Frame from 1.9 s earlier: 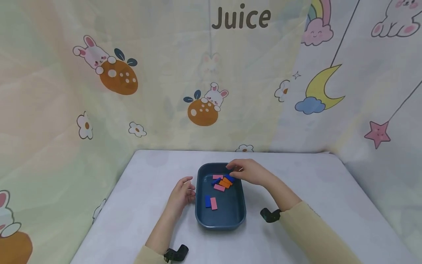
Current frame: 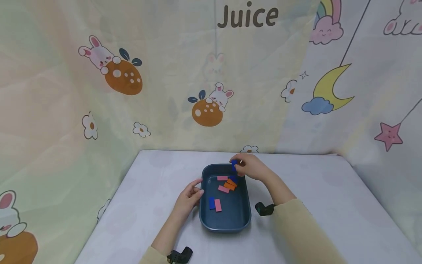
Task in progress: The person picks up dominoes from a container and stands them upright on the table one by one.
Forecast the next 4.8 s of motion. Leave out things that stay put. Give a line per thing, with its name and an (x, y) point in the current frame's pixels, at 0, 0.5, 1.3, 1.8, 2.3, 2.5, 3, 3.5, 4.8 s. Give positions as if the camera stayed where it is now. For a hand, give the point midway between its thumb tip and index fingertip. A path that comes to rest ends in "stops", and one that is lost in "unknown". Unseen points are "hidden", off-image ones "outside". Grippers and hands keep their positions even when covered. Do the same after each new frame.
blue domino: (234, 165) (258, 174) (265, 185) stops
blue domino: (212, 203) (212, 203) (212, 203) (212, 203) (212, 203) (212, 203) (212, 203) (212, 203) (212, 188)
right hand: (234, 166) (257, 176) (264, 187) (263, 189) (263, 181) (255, 177) (228, 180) (211, 198) (211, 192)

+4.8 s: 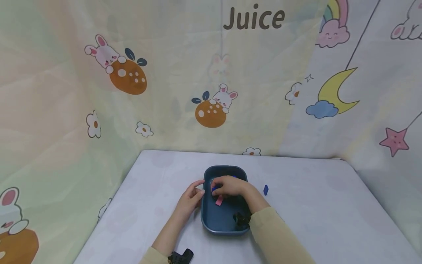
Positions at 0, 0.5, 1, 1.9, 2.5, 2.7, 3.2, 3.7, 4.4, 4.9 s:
blue domino: (214, 190) (213, 182) (228, 173) (271, 176) (279, 187) (279, 188) (278, 189) stops
right hand: (213, 194) (214, 184) (230, 176) (268, 178) (276, 188) (277, 190) (276, 191) (276, 191) (266, 177) (233, 176)

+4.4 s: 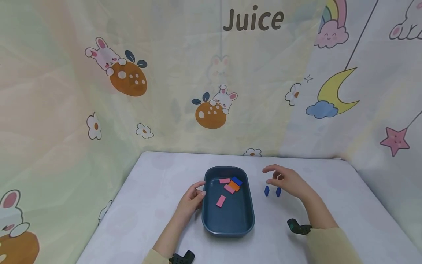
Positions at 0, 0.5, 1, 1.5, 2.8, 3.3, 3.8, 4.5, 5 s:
pink domino: (221, 201) (221, 201) (221, 201) (220, 201) (215, 193) (231, 177) (268, 177) (287, 189) (289, 191)
right hand: (266, 178) (233, 177) (217, 195) (218, 203) (216, 195) (233, 182) (269, 178) (289, 189) (291, 191)

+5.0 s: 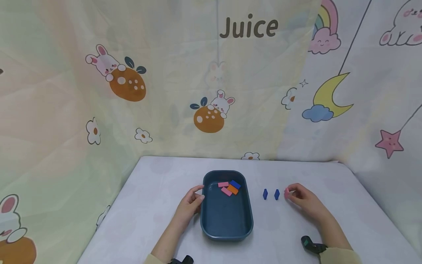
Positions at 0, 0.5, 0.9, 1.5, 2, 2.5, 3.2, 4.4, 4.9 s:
right hand: (289, 194) (289, 195) (288, 193) (289, 193) (291, 185) (260, 171) (220, 180) (216, 189) (218, 193)

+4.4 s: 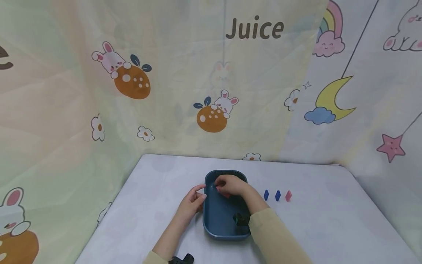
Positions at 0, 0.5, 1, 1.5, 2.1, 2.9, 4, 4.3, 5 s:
pink domino: hidden hidden hidden (222, 191) (221, 192) (219, 191) (229, 178) (244, 180) (283, 186)
right hand: (218, 188) (220, 192) (220, 189) (219, 194) (220, 194) (219, 193) (229, 179) (246, 180) (285, 186)

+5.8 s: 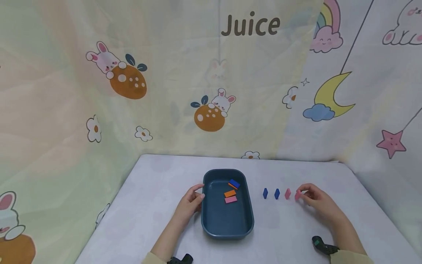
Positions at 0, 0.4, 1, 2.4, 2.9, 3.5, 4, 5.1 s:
pink domino: (298, 194) (298, 195) (297, 195) (289, 197) stops
right hand: (302, 193) (301, 193) (301, 193) (284, 181) (271, 175) (256, 178) (228, 185) (218, 196)

